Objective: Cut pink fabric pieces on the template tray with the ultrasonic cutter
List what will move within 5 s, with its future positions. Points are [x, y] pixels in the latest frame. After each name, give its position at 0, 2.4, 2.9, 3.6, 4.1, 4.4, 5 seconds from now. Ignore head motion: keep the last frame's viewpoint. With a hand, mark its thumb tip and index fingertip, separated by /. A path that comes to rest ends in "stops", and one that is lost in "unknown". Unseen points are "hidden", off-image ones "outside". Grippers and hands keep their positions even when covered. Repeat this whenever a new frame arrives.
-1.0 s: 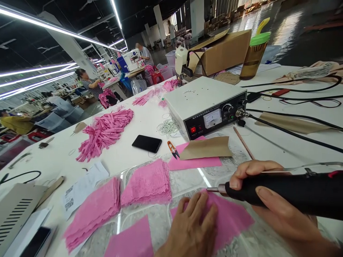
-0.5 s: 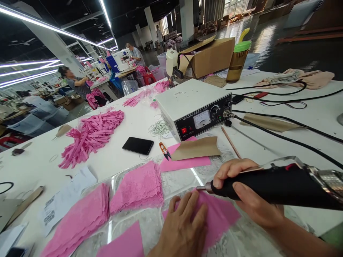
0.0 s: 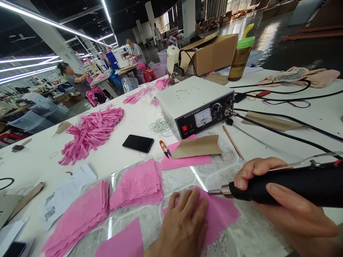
black handheld ultrasonic cutter: [287, 186] [332, 203] [340, 201] [241, 191] stops
pink lace fabric piece: [210, 216] [209, 213] [210, 213] [181, 210] [145, 243] [139, 243] outside
pink lace fabric piece: [122, 243] [122, 243] [122, 243] [122, 243] [122, 243] [122, 243] outside
left hand: [203, 218]/[208, 201] [205, 217]/[208, 200] [204, 217]/[209, 202] [222, 214]/[220, 209] outside outside outside
right hand: [268, 181]/[262, 175] [318, 189]/[311, 187] [335, 191]/[325, 184] unknown

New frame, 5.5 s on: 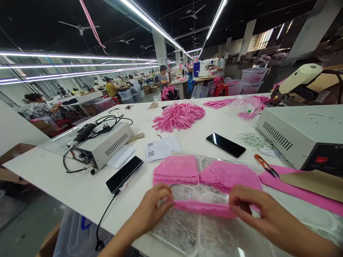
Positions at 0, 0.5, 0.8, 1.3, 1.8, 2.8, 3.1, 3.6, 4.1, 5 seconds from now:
pink lace fabric piece: [203, 208] [176, 165] [172, 164] stops
pink lace fabric piece: [198, 211] [175, 169] hidden hidden hidden hidden hidden hidden hidden hidden
pink lace fabric piece: hidden hidden [225, 172] [232, 173] [230, 173] [217, 219] stops
pink lace fabric piece: hidden hidden hidden hidden hidden [217, 172] [218, 172] [217, 171] [231, 170] [318, 254]
left hand: [172, 199]/[172, 206] [159, 167]/[159, 168] [207, 185]/[202, 176] [217, 181]/[215, 175] [210, 171]/[215, 174] [212, 180]/[208, 179] [211, 180]/[208, 174] [209, 173]/[210, 175] [223, 180]/[217, 175] outside
right hand: [230, 202]/[236, 214] [191, 164]/[193, 163] [233, 185]/[231, 180] [233, 184]/[234, 183] [244, 177]/[244, 182] [222, 179]/[223, 187] [218, 178]/[224, 184] [212, 175]/[213, 174] [230, 159]/[230, 160] outside

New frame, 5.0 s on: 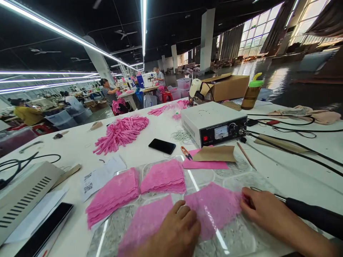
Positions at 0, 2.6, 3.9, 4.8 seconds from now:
sheer pink mesh piece: hidden [196, 163] [202, 155] [204, 154]
left hand: [195, 231]/[196, 232] outside/[76, 252] [191, 164]/[191, 161] [190, 160]/[189, 159]
right hand: [241, 199]/[248, 207] [196, 179]/[195, 179] [196, 164]/[196, 162] [195, 164]/[196, 161]

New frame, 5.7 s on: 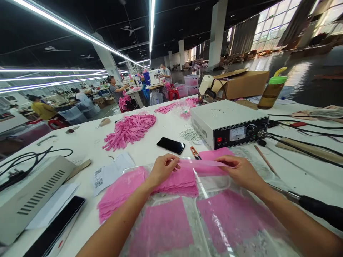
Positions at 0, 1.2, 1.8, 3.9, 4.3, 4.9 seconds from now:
sheer pink mesh piece: [201, 167] [218, 229] [220, 228] [251, 206] [252, 196] [239, 211]
left hand: [178, 159]/[179, 163] [217, 212]/[216, 216] [220, 209]/[216, 209] [266, 179]/[253, 183] [258, 188]/[252, 190] [209, 213]/[215, 223]
right hand: [216, 164]/[212, 164] [226, 209]/[218, 209] [226, 226]/[229, 229] [283, 187]/[282, 199] unknown

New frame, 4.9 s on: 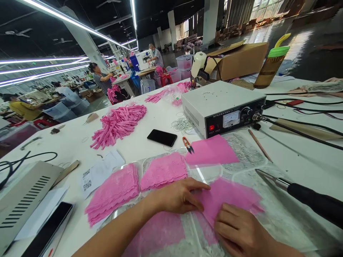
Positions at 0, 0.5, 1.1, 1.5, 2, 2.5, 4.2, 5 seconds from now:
sheer pink mesh piece: [230, 200] [224, 207] [224, 207] [224, 207] [224, 207] [224, 207] [224, 207] [227, 204]
sheer pink mesh piece: [212, 151] [208, 150] [208, 149] [203, 151] [183, 188] [159, 231] [158, 227] [151, 206]
left hand: [200, 209]/[205, 218] [189, 164]/[198, 163] [191, 165]/[193, 168] [190, 159]/[199, 152] [173, 196]/[177, 186] [159, 205]/[164, 196] [141, 244]/[157, 230] [200, 229]/[213, 217]
right hand: [220, 229]/[215, 243] [206, 164]/[206, 162] [198, 161]/[201, 162] [202, 152]/[207, 157] [184, 171]/[190, 178] [153, 197]/[169, 202] [213, 226]/[197, 222] [278, 213]/[261, 198]

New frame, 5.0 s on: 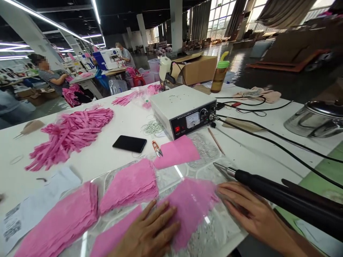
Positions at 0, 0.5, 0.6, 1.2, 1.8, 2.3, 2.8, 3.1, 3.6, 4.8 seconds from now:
pink lace fabric piece: [190, 207] [191, 207] [191, 207] [190, 208] [192, 208] [197, 206] [195, 210] [195, 211] [195, 211] [193, 213]
sheer pink mesh piece: [193, 205] [194, 205] [193, 204] [192, 205] [195, 206] [200, 205] [197, 208] [198, 209] [198, 209] [196, 210]
left hand: [169, 241]/[181, 223] [167, 244]/[178, 225] [167, 248]/[178, 226] [161, 240]/[175, 230] [174, 229]/[186, 218] [190, 214]/[200, 202] [188, 213]/[194, 202] [189, 212]/[194, 203] [187, 210]/[194, 203] [182, 211]/[194, 205]
right hand: [229, 202]/[217, 192] [222, 192]/[212, 185] [221, 194]/[212, 186] [227, 196]/[215, 195] [231, 200]/[220, 195] [238, 204]/[225, 200] [237, 208]/[223, 203] [238, 210]/[221, 203] stops

